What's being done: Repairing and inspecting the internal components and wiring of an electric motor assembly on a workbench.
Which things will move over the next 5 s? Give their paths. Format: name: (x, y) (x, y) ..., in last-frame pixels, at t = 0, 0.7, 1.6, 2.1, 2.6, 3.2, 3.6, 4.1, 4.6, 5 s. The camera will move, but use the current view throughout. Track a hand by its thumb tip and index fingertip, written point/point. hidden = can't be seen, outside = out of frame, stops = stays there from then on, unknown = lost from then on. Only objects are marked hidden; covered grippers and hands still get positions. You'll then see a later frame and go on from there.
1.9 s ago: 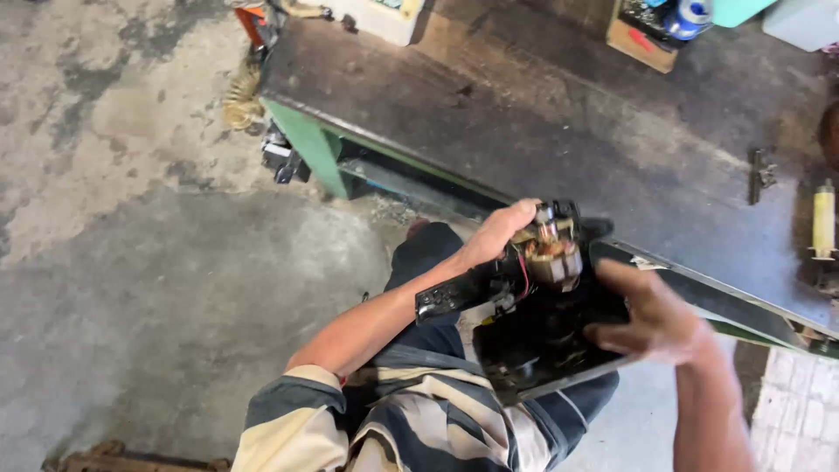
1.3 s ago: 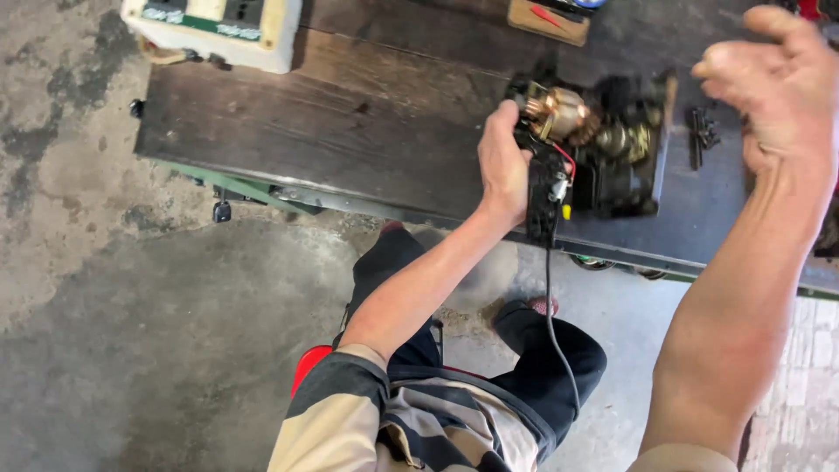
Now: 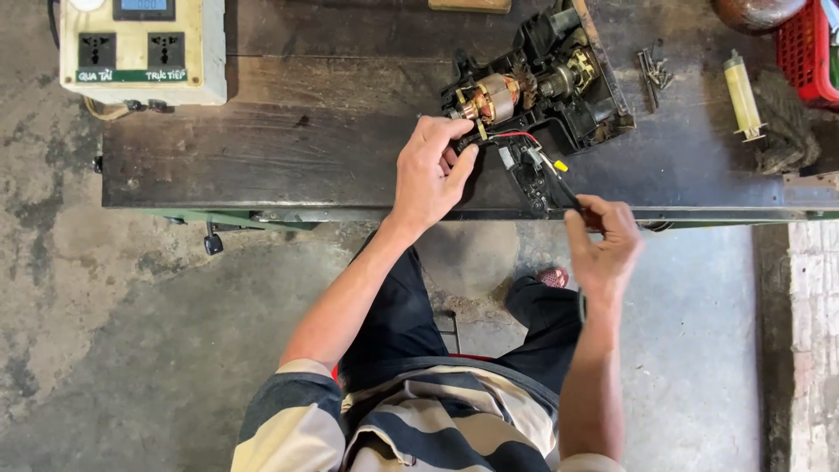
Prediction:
black power cord: (577, 210) (576, 188) hidden hidden hidden hidden hidden hidden (553, 263) (547, 225)
left hand: (472, 147)/(471, 125) (475, 144)/(463, 116) (469, 141)/(459, 122) (471, 137)/(460, 124) (475, 132)/(464, 122) (473, 131)/(473, 124) (474, 128)/(473, 123) (473, 148)/(473, 125) stops
right hand: (570, 213)/(579, 200) (565, 182)/(576, 170) (499, 142)/(514, 124) (518, 161)/(532, 144) (518, 159)/(532, 143) (520, 155)/(530, 138) (521, 152)/(531, 134) (530, 155)/(531, 136) (568, 220)/(580, 191) (543, 235)/(545, 226)

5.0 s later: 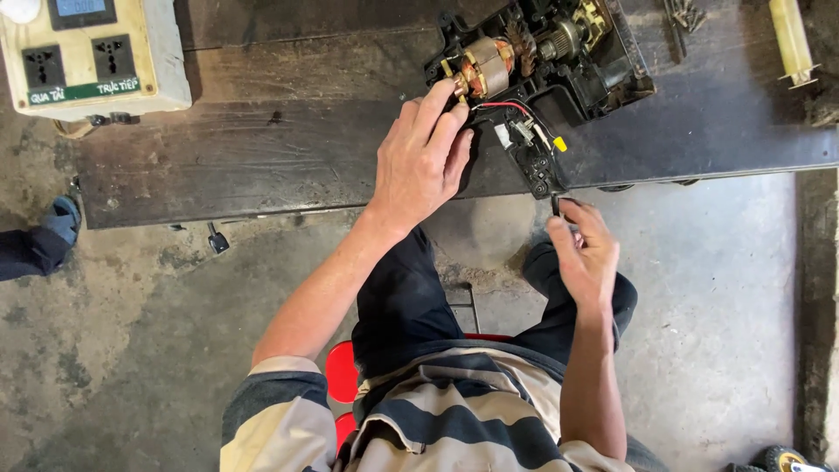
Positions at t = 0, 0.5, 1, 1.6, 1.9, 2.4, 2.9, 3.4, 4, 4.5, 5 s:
black power cord: (557, 210) (572, 211) (581, 191) hidden hidden hidden hidden hidden hidden hidden hidden
left hand: (464, 126)/(460, 112) (468, 119)/(462, 108) (464, 120)/(458, 110) (465, 121)/(464, 103) (460, 119)/(461, 101) (463, 122)/(456, 106) (463, 126)/(454, 105) (488, 144)/(510, 106) (495, 133)/(511, 109) (515, 139)/(512, 113) (511, 133)/(508, 117)
right hand: (553, 220)/(557, 206) (569, 226)/(573, 206) (566, 185)/(578, 161) (530, 145)/(532, 136) (529, 139)/(531, 130) (522, 138)/(522, 127) (520, 138)/(519, 126) (524, 152)/(575, 95) (531, 154)/(549, 131) (547, 134)/(545, 130) (542, 134)/(530, 122)

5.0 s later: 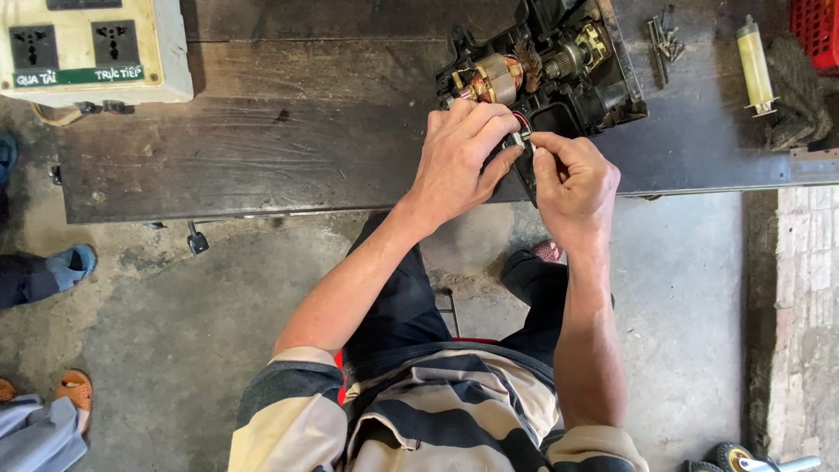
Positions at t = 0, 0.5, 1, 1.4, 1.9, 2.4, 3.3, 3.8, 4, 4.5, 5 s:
opened black power tool with motor: (543, 76) (542, 77) (543, 77) (544, 76) (545, 78) (545, 77) (548, 77) (545, 77) (546, 81) (551, 82) (561, 84)
black power cord: hidden hidden hidden hidden hidden (570, 271) (557, 243) (551, 229) (544, 243) (560, 219) (589, 222)
left hand: (519, 147)/(517, 131) (517, 148)/(519, 130) (516, 145)/(520, 127) (518, 142)/(517, 127) (516, 143)/(520, 126) (520, 144)/(521, 128) (519, 146)/(521, 134) (517, 145)/(521, 132) (519, 148)/(522, 133) (517, 150)/(525, 133) (562, 170)/(535, 133)
right hand: (545, 149)/(534, 137) (547, 144)/(535, 133) (555, 138)/(545, 127) (555, 134)/(547, 121) (543, 143)/(537, 136) (540, 159)/(546, 138) (550, 174)/(552, 160) (543, 241)/(569, 223) (540, 270)/(549, 256) (567, 228)/(570, 216) (577, 214)/(588, 211)

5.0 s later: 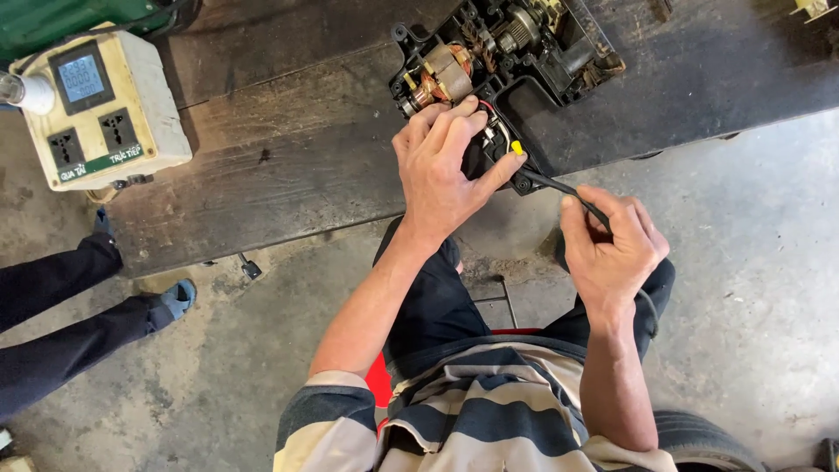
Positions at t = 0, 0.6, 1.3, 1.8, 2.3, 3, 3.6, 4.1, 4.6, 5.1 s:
black power cord: (582, 202) (560, 197) (555, 217) (552, 231) (552, 231) (549, 227) (557, 249) (528, 260) (520, 242) (521, 225)
left hand: (525, 155)/(486, 121) (522, 159)/(486, 124) (509, 157)/(478, 124) (489, 152)/(480, 124) (491, 158)/(478, 123) (513, 160)/(477, 124) (513, 158)/(486, 132) (502, 159)/(482, 120) (491, 158)/(476, 125) (481, 160)/(466, 121)
right hand: (569, 195)/(579, 190) (543, 191)/(561, 183) (524, 143)/(524, 136) (513, 141)/(525, 127) (515, 146)/(517, 117) (532, 168)/(525, 152) (545, 179)/(546, 165) (539, 181)/(539, 173) (521, 196)/(520, 191) (523, 168)/(529, 147)

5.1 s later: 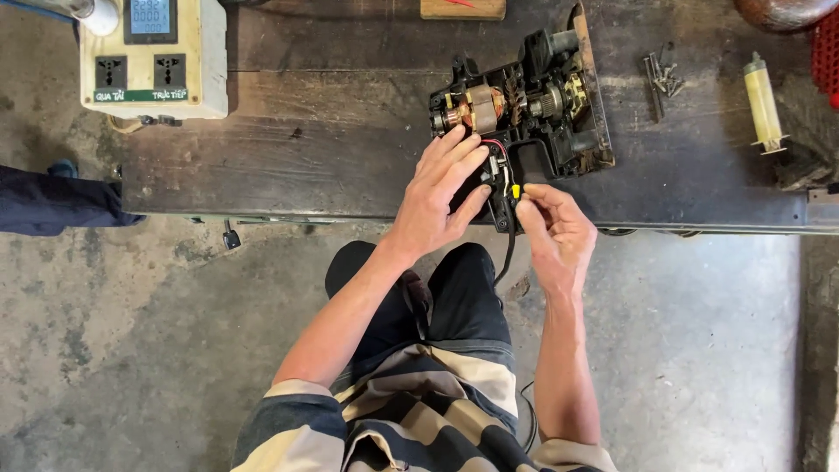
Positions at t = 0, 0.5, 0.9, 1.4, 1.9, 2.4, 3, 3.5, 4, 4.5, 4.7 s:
left hand: (491, 187)/(489, 150) (493, 177)/(495, 155) (496, 180)/(491, 152) (490, 176)/(493, 153) (494, 170)/(482, 159) (492, 171)/(491, 152) (492, 177)/(489, 150) stops
right hand: (523, 203)/(531, 188) (509, 175)/(509, 164) (510, 172)/(509, 151) (512, 172)/(508, 152) (511, 169)/(520, 143) (514, 171)/(514, 154) (509, 170)/(509, 139) (512, 167)/(499, 139) (506, 154)/(492, 136) (505, 140)/(513, 138) (506, 139)/(510, 135)

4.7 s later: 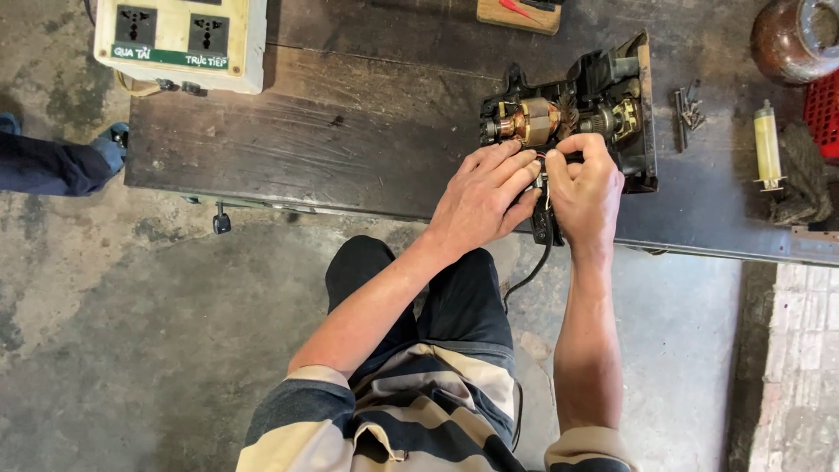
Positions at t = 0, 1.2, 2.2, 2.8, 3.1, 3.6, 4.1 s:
right hand: (556, 155)/(560, 152) (558, 194)/(561, 170) (542, 202)/(558, 173) (546, 203)/(554, 175) (548, 203)/(556, 173) (552, 202)/(557, 169) (556, 198)/(550, 160)

